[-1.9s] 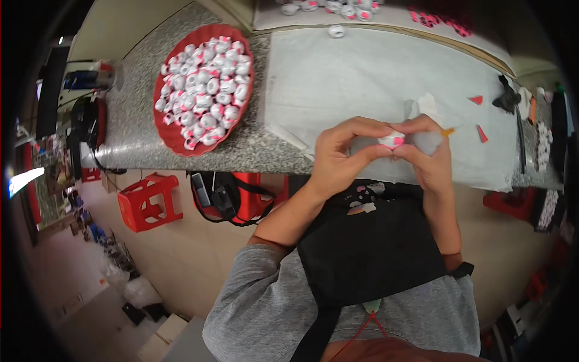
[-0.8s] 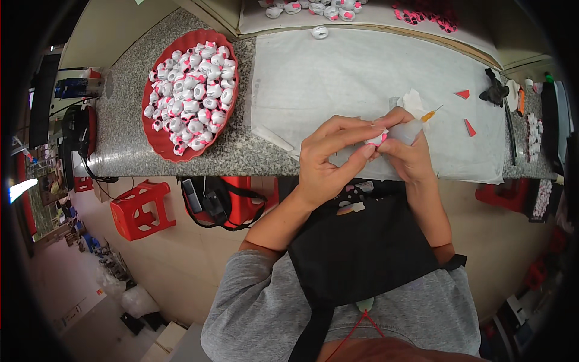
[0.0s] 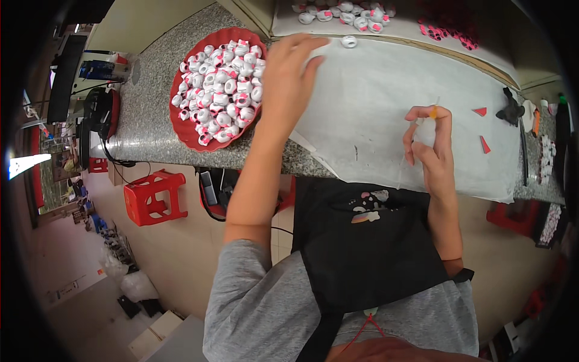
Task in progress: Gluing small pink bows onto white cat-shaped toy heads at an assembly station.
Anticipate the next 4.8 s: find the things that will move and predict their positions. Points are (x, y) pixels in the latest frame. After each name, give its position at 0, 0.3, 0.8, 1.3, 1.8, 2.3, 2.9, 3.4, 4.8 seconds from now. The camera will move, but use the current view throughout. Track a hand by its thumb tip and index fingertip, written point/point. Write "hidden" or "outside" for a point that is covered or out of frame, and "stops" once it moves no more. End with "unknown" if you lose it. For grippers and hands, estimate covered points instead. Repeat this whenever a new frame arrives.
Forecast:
translucent glue bottle with orange nozzle: (425, 132) (442, 135) (486, 158) (452, 185) (451, 186) (451, 188) (452, 186) (445, 187) (468, 117)
white cat-shaped toy head: (349, 42) (352, 45) (404, 114) (396, 127) (393, 124) (398, 130) (396, 129) (395, 131) (386, 114)
left hand: (314, 59)/(314, 42) (349, 54)/(351, 42) (397, 129)/(388, 97) (393, 143)/(386, 112) (390, 141)/(382, 110) (395, 146)/(389, 114) (395, 146)/(387, 114) (394, 148)/(390, 120) (381, 130)/(374, 103)
right hand: (414, 143)/(421, 107) (437, 146)/(435, 121) (480, 167)/(498, 150) (427, 193)/(464, 180) (424, 193)/(461, 181) (419, 197)/(464, 182) (420, 193)/(465, 178) (414, 194)/(458, 178) (444, 112)/(444, 106)

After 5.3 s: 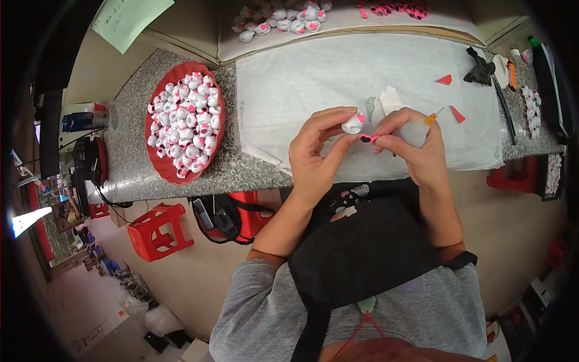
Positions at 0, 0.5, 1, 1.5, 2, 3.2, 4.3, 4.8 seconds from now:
translucent glue bottle with orange nozzle: (413, 132) (403, 131) (393, 140) (395, 144) (398, 141) (401, 140) (481, 133) (477, 122)
white cat-shaped toy head: (353, 123) (356, 133) (359, 141) (361, 146) (362, 141) (368, 144) hidden hidden
small pink and black bow piece: (368, 138) (357, 139) (357, 149) hidden hidden hidden hidden hidden
crumpled black rag: (480, 70) (480, 70) (480, 70) (480, 70) (480, 70) (480, 70) (480, 70) (484, 81)
left hand: (352, 137)/(345, 112) (357, 146)/(351, 121) (352, 153)/(349, 131) (353, 156)/(352, 139) (355, 153)/(353, 130) (362, 160)/(357, 140) (462, 80)/(457, 69) (477, 82)/(474, 84)
right hand: (382, 139)/(386, 132) (371, 142)/(378, 129) (362, 154)/(360, 129) (364, 157)/(363, 134) (369, 152)/(366, 131) (374, 154)/(374, 134) (488, 120)/(484, 102) (481, 115)/(478, 96)

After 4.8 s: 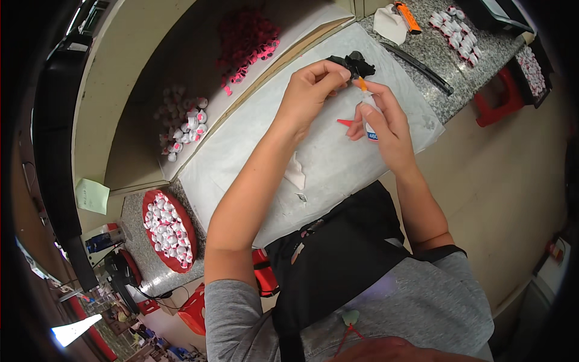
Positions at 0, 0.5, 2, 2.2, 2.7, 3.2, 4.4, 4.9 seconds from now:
translucent glue bottle with orange nozzle: (371, 116) (368, 124) (381, 133) (351, 129) (297, 159) (271, 188) (256, 233) hidden
white cat-shaped toy head: hidden hidden hidden hidden (184, 173) (233, 198) (237, 203) (239, 203)
crumpled black rag: (355, 65) (363, 77) (354, 55) stops
left hand: (346, 75)/(348, 78) (348, 81)/(350, 83) (267, 106)/(260, 108) (195, 123)/(189, 122) (187, 174)/(181, 161) (236, 208)/(223, 188) (244, 214)/(229, 194) (246, 214)/(230, 193)
right hand: (367, 107)/(359, 86) (362, 114)/(354, 96) (377, 124)/(368, 106) (350, 137)/(342, 97) (298, 166)/(293, 135) (265, 201)/(273, 162) (255, 245)/(256, 225) unknown

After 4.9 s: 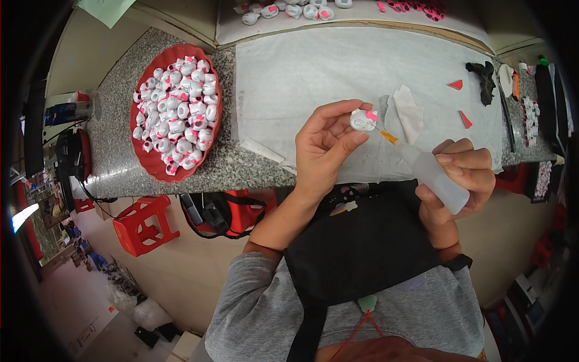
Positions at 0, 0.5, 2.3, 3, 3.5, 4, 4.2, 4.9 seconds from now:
translucent glue bottle with orange nozzle: hidden hidden (432, 172) (426, 175) (424, 172) (432, 35) (395, 10) (425, 119)
white cat-shaped toy head: (364, 119) (365, 119) (361, 118) (362, 120) (359, 117) (314, 101) (317, 100) (351, 105)
small pink and black bow piece: (381, 6) (381, 6) (381, 6) (381, 6) (381, 6) (381, 6) (382, 22) (375, 125)
left hand: (366, 137)/(356, 101) (367, 136)/(357, 101) (362, 135)/(353, 101) (365, 137)/(357, 107) (361, 134)/(356, 107) (324, 116)/(304, 88) (323, 116)/(303, 88) (352, 123)/(342, 92)

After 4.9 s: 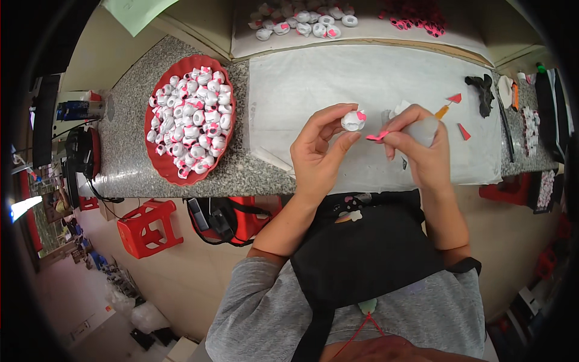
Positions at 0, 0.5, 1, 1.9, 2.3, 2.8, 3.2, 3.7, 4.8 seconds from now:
translucent glue bottle with orange nozzle: (421, 131) (411, 137) (404, 150) (406, 151) (405, 148) (402, 146) (398, 142) (413, 132) (458, 136)
white cat-shaped toy head: (354, 119) (369, 130) (370, 144) (372, 149) (371, 147) (368, 147) (365, 144) hidden hidden
white cat-shaped toy head: (349, 21) (349, 21) (349, 21) (349, 21) (349, 21) (349, 21) (349, 21) (349, 21) (366, 94)
small pink and black bow piece: (375, 138) (372, 139) (373, 153) hidden hidden hidden hidden hidden hidden
left hand: (355, 135)/(346, 107) (367, 146)/(364, 121) (364, 156)/(363, 132) (365, 162)/(366, 138) (363, 162)/(362, 138) (363, 161)/(362, 140) (358, 158)/(355, 139) (265, 79)/(255, 58) (371, 102)/(372, 82)
right hand: (390, 136)/(394, 129) (385, 139)/(390, 136) (375, 160)/(377, 133) (377, 162)/(375, 139) (375, 158)/(373, 137) (374, 155)/(373, 133) (370, 153)/(366, 126) (408, 147)/(408, 115) (457, 150)/(461, 124)

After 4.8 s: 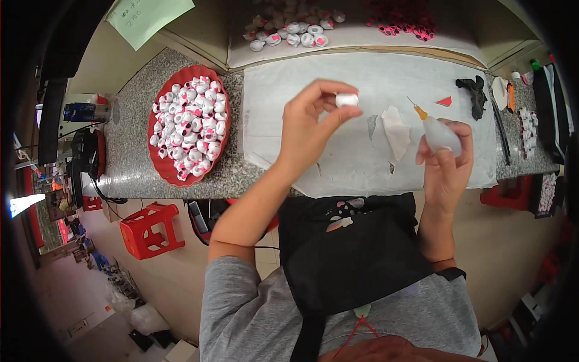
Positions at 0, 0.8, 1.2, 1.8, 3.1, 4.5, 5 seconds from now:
translucent glue bottle with orange nozzle: (441, 137) (413, 190) (407, 191) (411, 191) (408, 192) (397, 33) (397, 141)
white cat-shaped toy head: (346, 100) (347, 139) (348, 141) (350, 143) (352, 145) (312, 125) (347, 135)
small pink and black bow piece: hidden hidden hidden hidden hidden (368, 31) (352, 147)
left hand: (352, 107)/(353, 88) (350, 154)/(340, 122) unknown
right hand: (439, 150)/(443, 124) (384, 205)/(423, 184) (382, 203)/(420, 184) (388, 202)/(424, 185) (384, 202)/(417, 183) (379, 35)/(379, 32) (367, 146)/(369, 142)

